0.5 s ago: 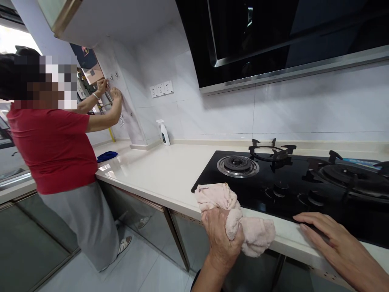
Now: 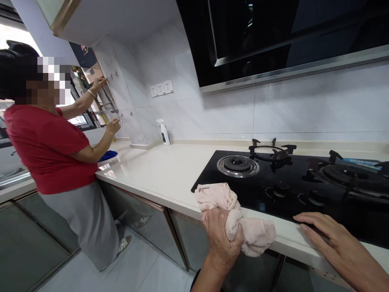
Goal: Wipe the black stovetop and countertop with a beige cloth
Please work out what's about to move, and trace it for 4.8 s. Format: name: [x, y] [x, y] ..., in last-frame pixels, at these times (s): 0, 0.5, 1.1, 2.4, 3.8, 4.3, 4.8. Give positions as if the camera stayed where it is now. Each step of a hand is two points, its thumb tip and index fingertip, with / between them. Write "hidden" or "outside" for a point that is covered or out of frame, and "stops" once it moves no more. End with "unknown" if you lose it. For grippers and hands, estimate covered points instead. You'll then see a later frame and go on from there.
beige cloth: [233, 217] [233, 217] [220, 215] [211, 198] [256, 214] [266, 217] [261, 217]
left hand: [236, 224]/[234, 217] [236, 224]/[233, 216] [220, 221]/[218, 212] [224, 194]/[225, 185] [276, 206]/[273, 203] [285, 214]/[275, 196] [224, 187]/[224, 183]
right hand: [301, 228]/[294, 222] [300, 229]/[294, 221] [300, 227]/[295, 224] [299, 227]/[291, 220] [295, 226]/[291, 204] [295, 228]/[291, 203] [291, 232]/[287, 206]

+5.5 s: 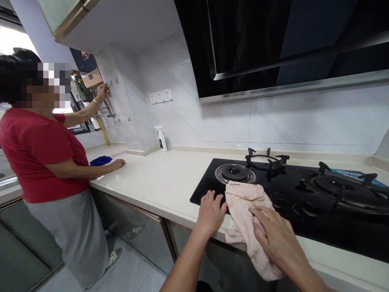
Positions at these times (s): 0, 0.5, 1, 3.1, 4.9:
beige cloth: [253, 223] [268, 230] hidden [285, 235] [253, 230]
right hand: [260, 224]/[251, 210] [294, 225]/[287, 213] unknown

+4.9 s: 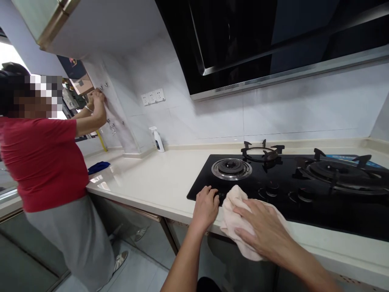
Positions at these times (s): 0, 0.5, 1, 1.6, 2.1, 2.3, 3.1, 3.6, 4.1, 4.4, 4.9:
beige cloth: [250, 222] [275, 230] [308, 239] [269, 235] [323, 241] [271, 230] [245, 223] [245, 223] [246, 224] [230, 219] [193, 208]
left hand: [216, 196]/[218, 192] [217, 197]/[218, 192] [217, 197]/[219, 192] [217, 197]/[219, 192] [218, 197]/[220, 192] [218, 197]/[220, 192] [217, 196]/[219, 193] [219, 194]/[223, 192] [265, 226]/[257, 207] [234, 211]/[234, 201] [187, 192]/[185, 187]

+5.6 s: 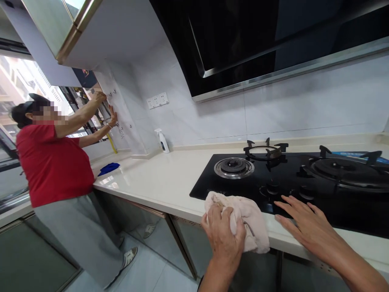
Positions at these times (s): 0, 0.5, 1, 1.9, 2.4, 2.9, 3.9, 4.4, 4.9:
beige cloth: [237, 221] [239, 222] [253, 226] [222, 221] [193, 213] [219, 216] [223, 210] [223, 210] [222, 201]
left hand: [236, 218]/[234, 210] [241, 223]/[237, 214] [262, 236]/[252, 219] [216, 223]/[215, 212] [187, 200]/[189, 199] [221, 200]/[221, 200] [229, 188]/[226, 189] [231, 198]/[228, 191] [232, 183]/[228, 181]

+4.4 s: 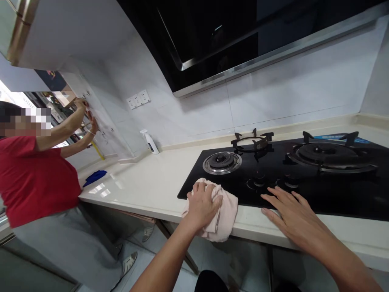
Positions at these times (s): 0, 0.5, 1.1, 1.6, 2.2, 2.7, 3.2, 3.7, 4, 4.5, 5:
beige cloth: [213, 209] [212, 200] [209, 182] [172, 192] [172, 204] [175, 213] [177, 192] [195, 191] [224, 188] [239, 205] [228, 210]
left hand: [219, 197]/[215, 190] [219, 180]/[216, 178] [211, 169]/[207, 169] [174, 182]/[172, 181] [172, 195]/[174, 193] [172, 200]/[174, 198] [176, 180]/[176, 180] [200, 176]/[202, 174] [232, 174]/[231, 172] [253, 194]/[253, 188] [231, 202]/[230, 198]

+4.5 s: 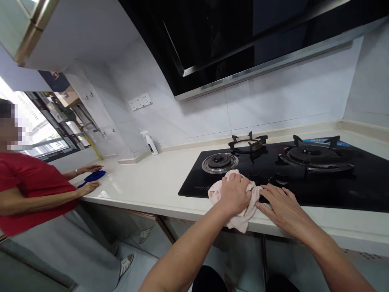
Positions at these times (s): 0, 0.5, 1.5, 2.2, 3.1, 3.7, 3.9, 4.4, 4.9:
beige cloth: [235, 200] [225, 205] [171, 201] [210, 211] [196, 210] [184, 210] [199, 212] [243, 220] [240, 220]
left hand: [248, 190]/[248, 185] [227, 198]/[227, 194] [173, 190]/[171, 189] [211, 205]/[210, 201] [191, 210]/[190, 204] [182, 204]/[183, 201] [198, 207]/[198, 203] [261, 224]/[251, 208] [216, 200]/[218, 196]

